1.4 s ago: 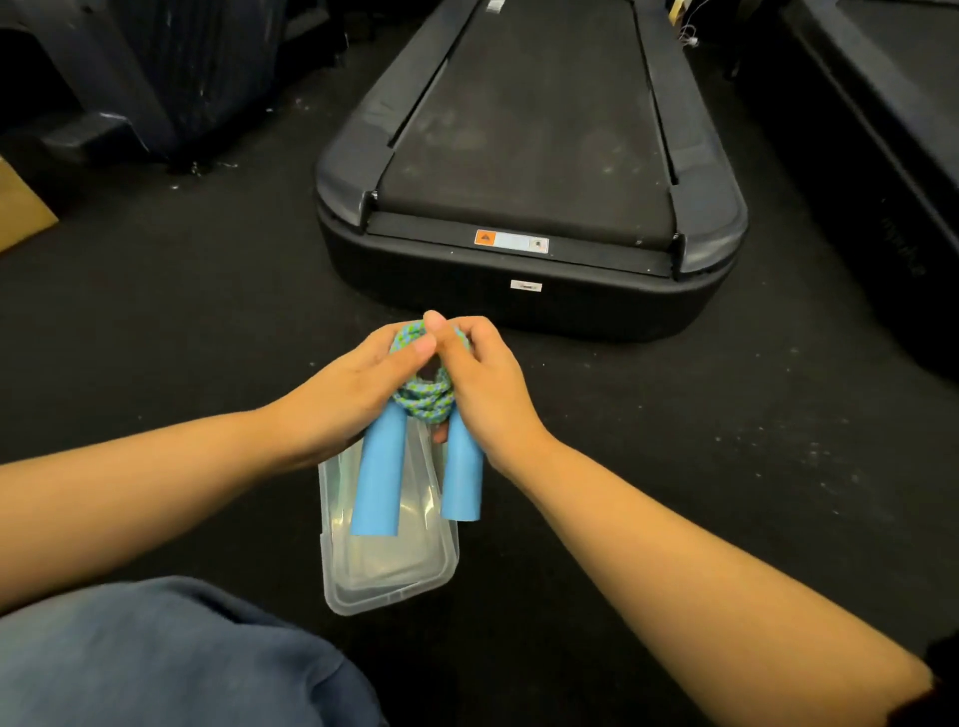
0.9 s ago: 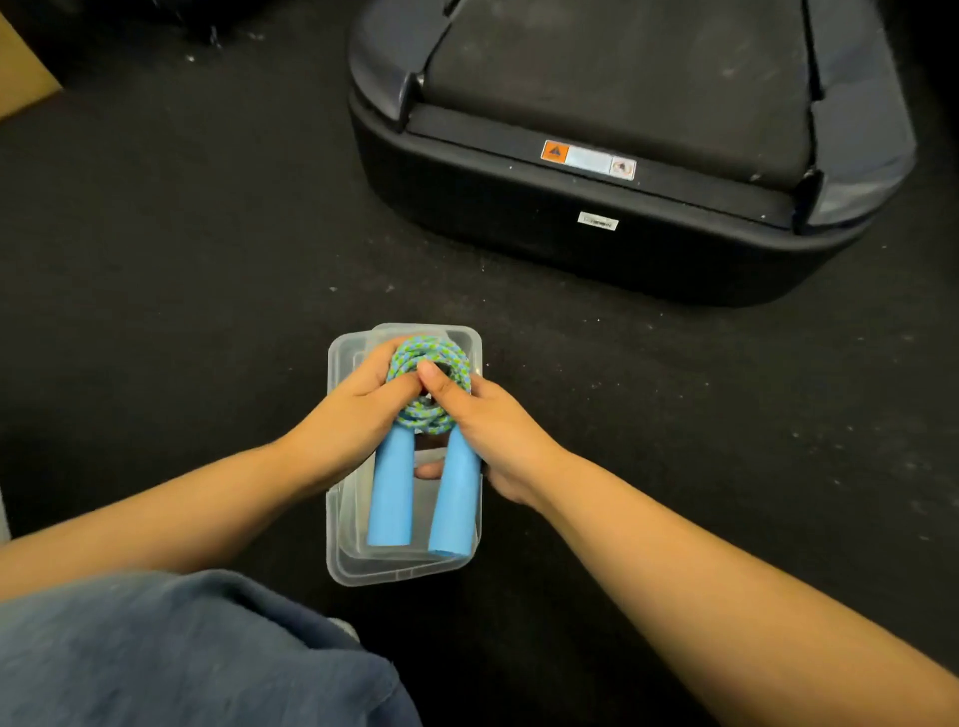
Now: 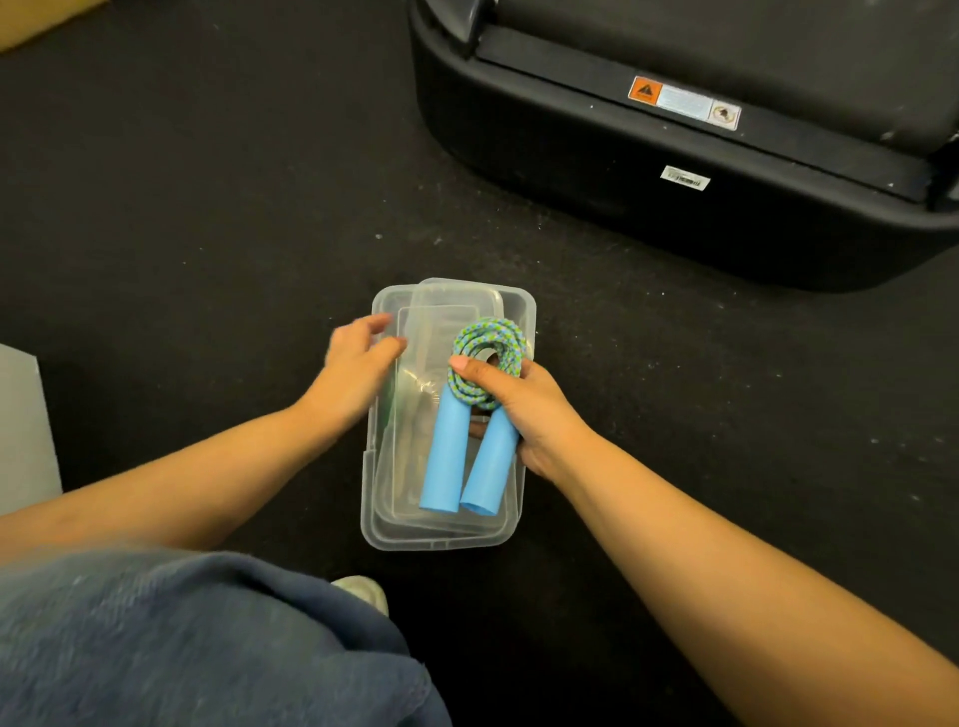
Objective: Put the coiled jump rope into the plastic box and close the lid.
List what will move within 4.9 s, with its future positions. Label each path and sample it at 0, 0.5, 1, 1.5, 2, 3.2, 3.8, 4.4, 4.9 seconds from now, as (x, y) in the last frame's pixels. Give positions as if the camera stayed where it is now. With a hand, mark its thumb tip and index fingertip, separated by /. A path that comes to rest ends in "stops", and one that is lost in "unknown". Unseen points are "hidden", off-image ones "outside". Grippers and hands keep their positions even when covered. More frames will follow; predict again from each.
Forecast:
green coiled jump rope with blue handles: (477, 411) (511, 386) (469, 380) (456, 412) (450, 409) (704, 390) stops
clear plastic lid: (437, 415) (438, 422) (317, 380) (330, 385) (345, 394) (445, 408) (605, 394) (655, 381) (656, 378)
clear plastic box with green latches: (450, 421) (450, 421) (450, 421) (450, 421) (450, 421) (450, 421) (604, 403) (653, 388) (653, 386)
left hand: (402, 333)/(390, 317) (396, 384)/(387, 379) (275, 344)/(290, 344) (286, 348)/(307, 346) (304, 354)/(324, 354) (414, 367)/(417, 365) (605, 355)/(578, 315) (647, 347)/(632, 292) (643, 343)/(641, 347)
right hand: (450, 362)/(455, 353) (485, 346)/(495, 337) (440, 350)/(458, 341) (435, 383)/(468, 380) (443, 368)/(478, 369) (514, 373)/(541, 332) (694, 363)/(714, 330) (749, 364)/(785, 346) (755, 360)/(775, 360)

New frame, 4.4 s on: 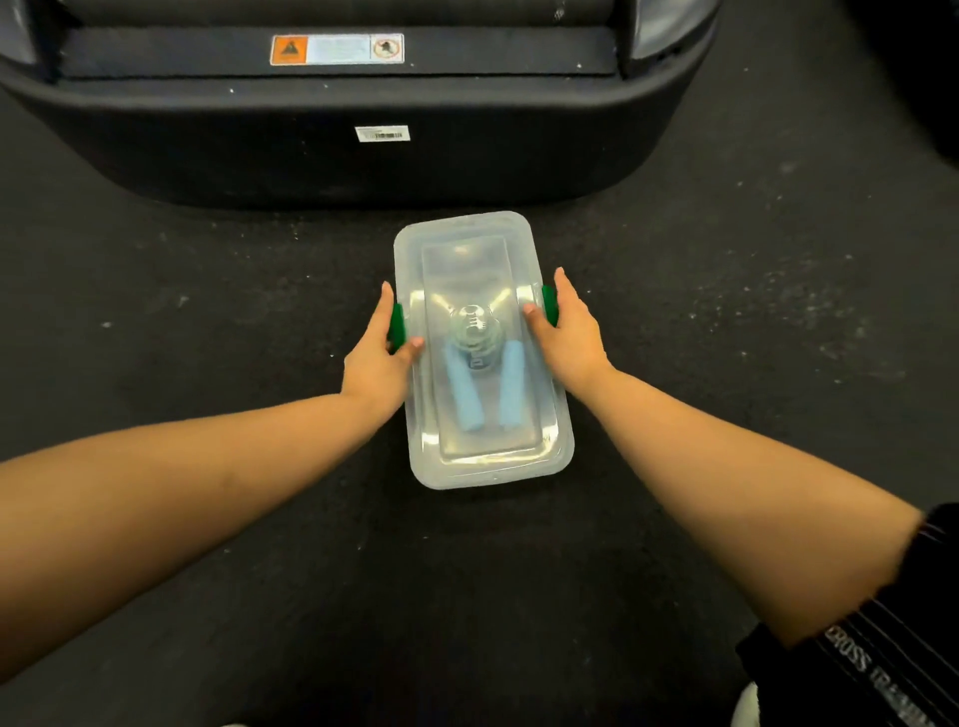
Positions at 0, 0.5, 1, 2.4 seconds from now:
left hand: (418, 335)/(380, 282) (416, 330)/(422, 333) (424, 324)/(419, 301) (471, 341)/(395, 302)
right hand: (527, 305)/(561, 269) (534, 298)/(561, 286) (529, 303)/(541, 299) (542, 303)/(547, 307)

